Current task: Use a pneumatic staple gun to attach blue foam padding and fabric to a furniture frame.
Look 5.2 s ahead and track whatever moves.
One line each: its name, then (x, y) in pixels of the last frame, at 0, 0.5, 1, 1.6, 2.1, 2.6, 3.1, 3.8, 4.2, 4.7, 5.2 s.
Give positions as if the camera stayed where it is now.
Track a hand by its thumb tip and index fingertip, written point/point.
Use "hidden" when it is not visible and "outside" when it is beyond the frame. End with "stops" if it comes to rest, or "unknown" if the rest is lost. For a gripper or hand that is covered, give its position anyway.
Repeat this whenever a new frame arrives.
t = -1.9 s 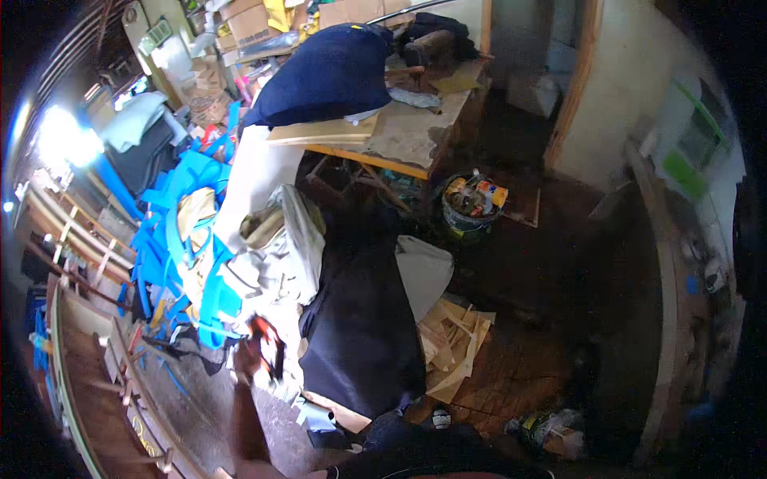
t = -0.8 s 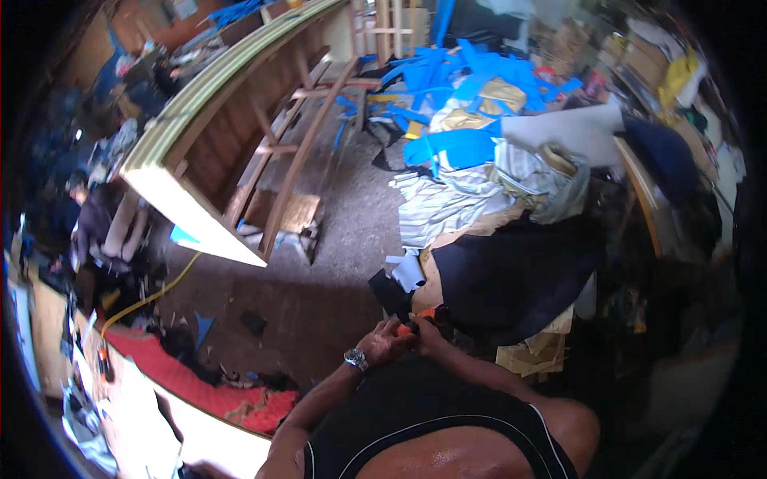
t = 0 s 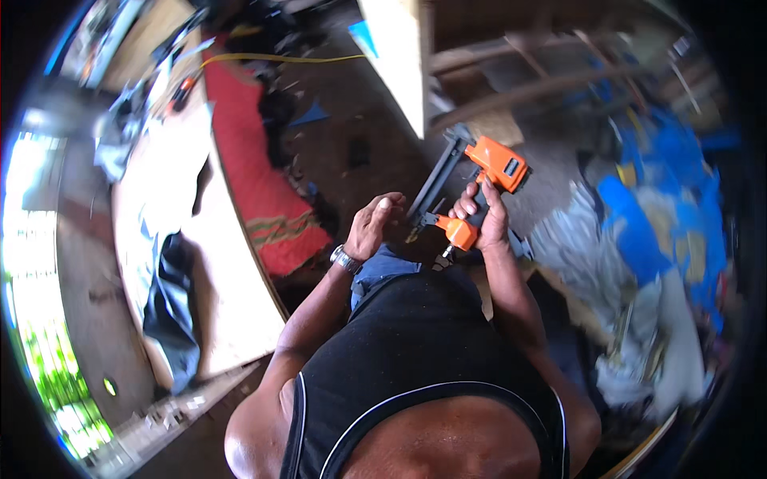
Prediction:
orange pneumatic staple gun: (472, 192) (346, 144) (258, 104) (206, 88) (178, 108) (170, 139) (182, 135) stops
yellow air hose: (288, 59) (288, 59) (288, 59) (288, 59) (288, 59) (288, 59) outside outside outside (332, 7) (296, 4)
left hand: (386, 200)/(401, 197) (342, 171)/(348, 181) (265, 102)/(277, 103) (223, 74)/(212, 75) (169, 112)/(170, 110) (169, 126)/(172, 132) (191, 116)/(181, 125) (191, 94)/(195, 94) (188, 95)/(191, 94) (181, 114)/(183, 124) (185, 124)/(186, 137)
right hand: (490, 182)/(475, 195) (334, 154)/(342, 157) (266, 111)/(265, 103) (218, 74)/(203, 71) (199, 46)/(195, 46) (207, 72)/(202, 68) (203, 81)/(203, 80) (201, 85)/(207, 81) (218, 72)/(225, 72) (220, 66)/(223, 67) (182, 72)/(179, 72)

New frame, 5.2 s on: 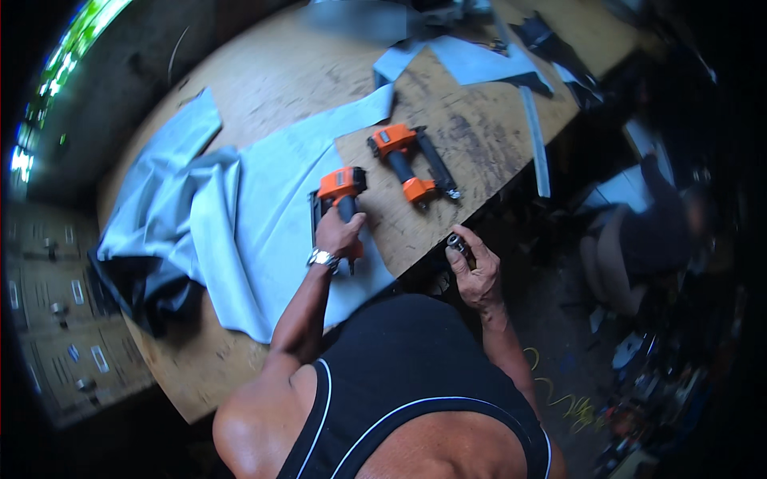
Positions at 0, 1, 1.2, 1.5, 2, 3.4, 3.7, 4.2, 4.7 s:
orange pneumatic staple gun: (340, 204) (339, 155) (278, 189) (242, 207) (328, 173) (441, 204) (446, 204) (520, 239) (492, 358)
yellow air hose: (545, 386) (560, 370) (556, 355) (550, 348) (424, 291) (547, 412) (546, 420) (444, 304) (542, 364)
left hand: (360, 214)/(341, 215) (317, 155)/(344, 147) (252, 212)/(284, 182) (200, 251)/(234, 208) (316, 170)/(341, 166) (425, 219)/(420, 234) (424, 214)/(420, 227) (402, 191)/(401, 201) (403, 160)/(383, 160)
right hand: (451, 251)/(458, 228) (406, 249)/(421, 223) (365, 277)/(379, 250) (338, 295)/(336, 278) (400, 212)/(369, 238) (431, 218)/(432, 214) (434, 218)/(434, 210) (527, 244)/(520, 237) (482, 357)/(489, 356)

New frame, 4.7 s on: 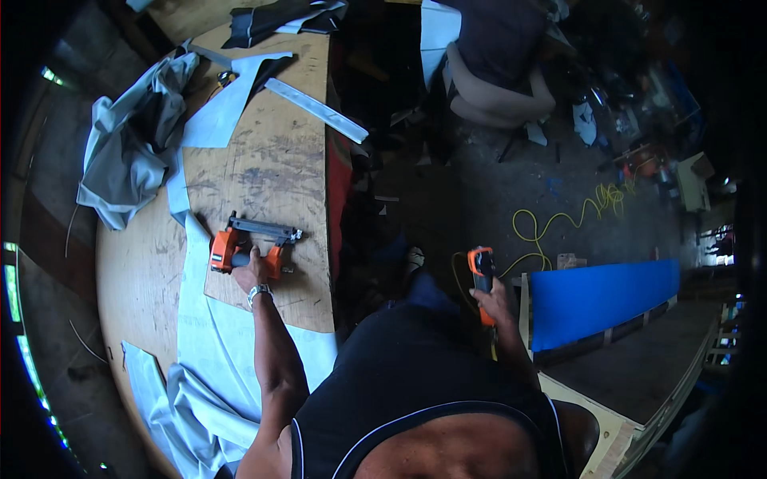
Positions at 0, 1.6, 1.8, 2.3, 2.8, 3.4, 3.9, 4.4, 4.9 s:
orange pneumatic staple gun: (483, 281) hidden hidden hidden hidden hidden (475, 223) (464, 269) (468, 267)
orange pneumatic staple gun: (253, 249) (368, 61) (347, 65) (322, 67) (311, 70) hidden hidden hidden hidden
yellow air hose: (525, 239) (508, 158) (507, 156) (489, 161) (483, 167) (479, 163) (535, 185) (564, 217) (564, 212)
left hand: (256, 249)/(249, 262) (372, 75)/(368, 72) (344, 71)/(341, 72) (330, 76)/(325, 79) (320, 80)/(321, 82) (319, 87)/(315, 88) (455, 156)/(455, 161) (412, 132)/(412, 132) (501, 145)/(498, 147)
right hand: (472, 293)/(478, 284) (497, 175)/(503, 184) (492, 171)/(498, 179) (501, 171)/(508, 179) (494, 184)/(499, 191) (491, 182)/(497, 192) (467, 226)/(474, 234) (463, 257)/(462, 263) (456, 260)/(451, 264)

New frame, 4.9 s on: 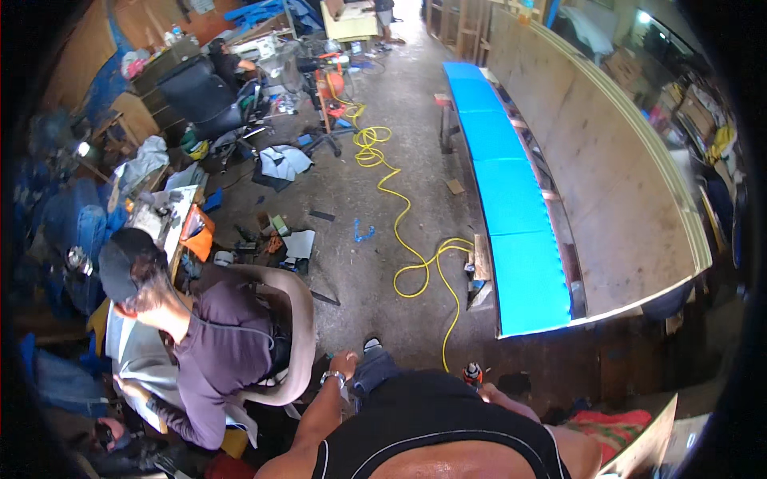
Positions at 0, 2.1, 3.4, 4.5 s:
orange pneumatic staple gun: (473, 377) (431, 175) (421, 111) (404, 72)
yellow air hose: (413, 251) (371, 113) (422, 118) (404, 90)
left hand: (354, 356)/(354, 356) (324, 137)/(322, 139) (447, 49)/(450, 51) (482, 79)/(493, 82)
right hand: (468, 393)/(469, 393) (422, 189)/(420, 190) (412, 105)/(414, 110) (404, 64)/(401, 69)

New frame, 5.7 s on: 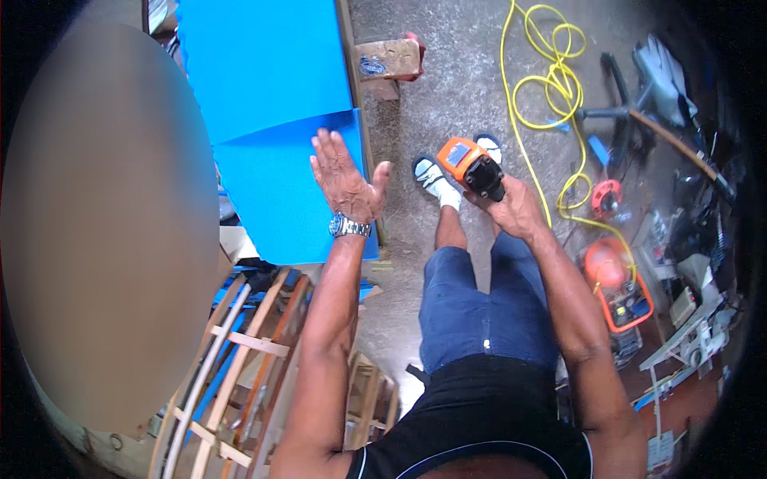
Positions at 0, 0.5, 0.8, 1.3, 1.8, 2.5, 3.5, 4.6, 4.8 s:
orange pneumatic staple gun: (472, 169) (428, 127) (410, 120) (419, 113) (406, 129) (415, 171) (474, 212) (569, 244) (576, 247)
yellow air hose: (549, 93) (476, 60) (462, 66) (472, 68) (466, 79) (459, 105) (470, 106) (598, 142) (606, 148)
left hand: (381, 159)/(332, 132) (394, 157)/(337, 125) (394, 156)/(342, 122) (359, 186)/(328, 162) (362, 184)/(333, 158) (350, 190)/(330, 168) (350, 189)/(340, 173) (434, 262)/(423, 262) (466, 270)/(470, 259)
right hand: (469, 198)/(478, 176) (432, 167)/(434, 136) (421, 154)/(423, 124) (424, 153)/(434, 124) (423, 167)/(441, 143) (429, 201)/(432, 180) (470, 247)/(476, 221) (604, 229)/(569, 229) (606, 232)/(573, 229)

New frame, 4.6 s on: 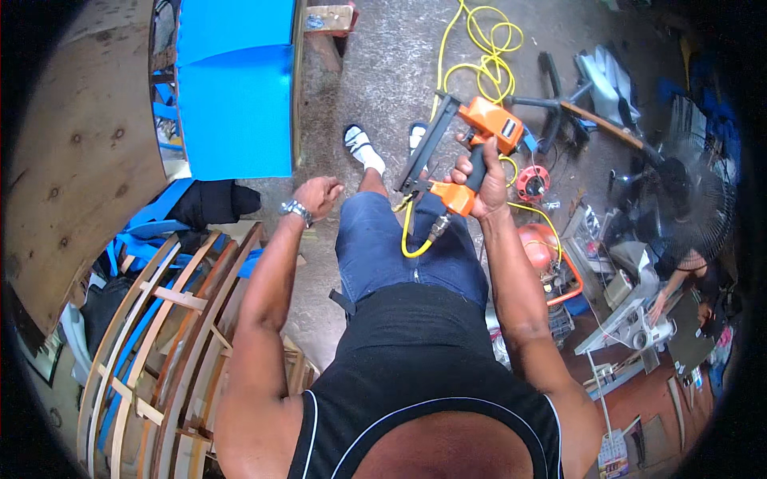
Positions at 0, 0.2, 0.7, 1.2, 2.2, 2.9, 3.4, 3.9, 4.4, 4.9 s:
orange pneumatic staple gun: (465, 153) (472, 156) (455, 136) (431, 145) (469, 163) (262, 202) (190, 337) (200, 333) (220, 313) (333, 202)
yellow air hose: (485, 66) (492, 69) (479, 12) (545, 70) (573, 94) (533, 164) (531, 246) (520, 257) (516, 226) (479, 218)
left hand: (346, 187)/(338, 190) (370, 181)/(377, 179) (423, 179)/(387, 160) (415, 179)/(397, 164) (413, 213)/(391, 185) (307, 231)/(342, 205) (223, 299)/(242, 292) (248, 307)/(257, 307) (268, 294)/(286, 290) (348, 230)/(340, 219)
right hand: (498, 139)/(464, 140) (500, 142)/(468, 140) (485, 127)/(455, 127) (433, 158)/(425, 169) (516, 149)/(439, 149) (333, 374)/(316, 260) (342, 352)/(352, 327) (362, 347)/(374, 324) (370, 341)/(382, 321) (324, 255)/(338, 235)

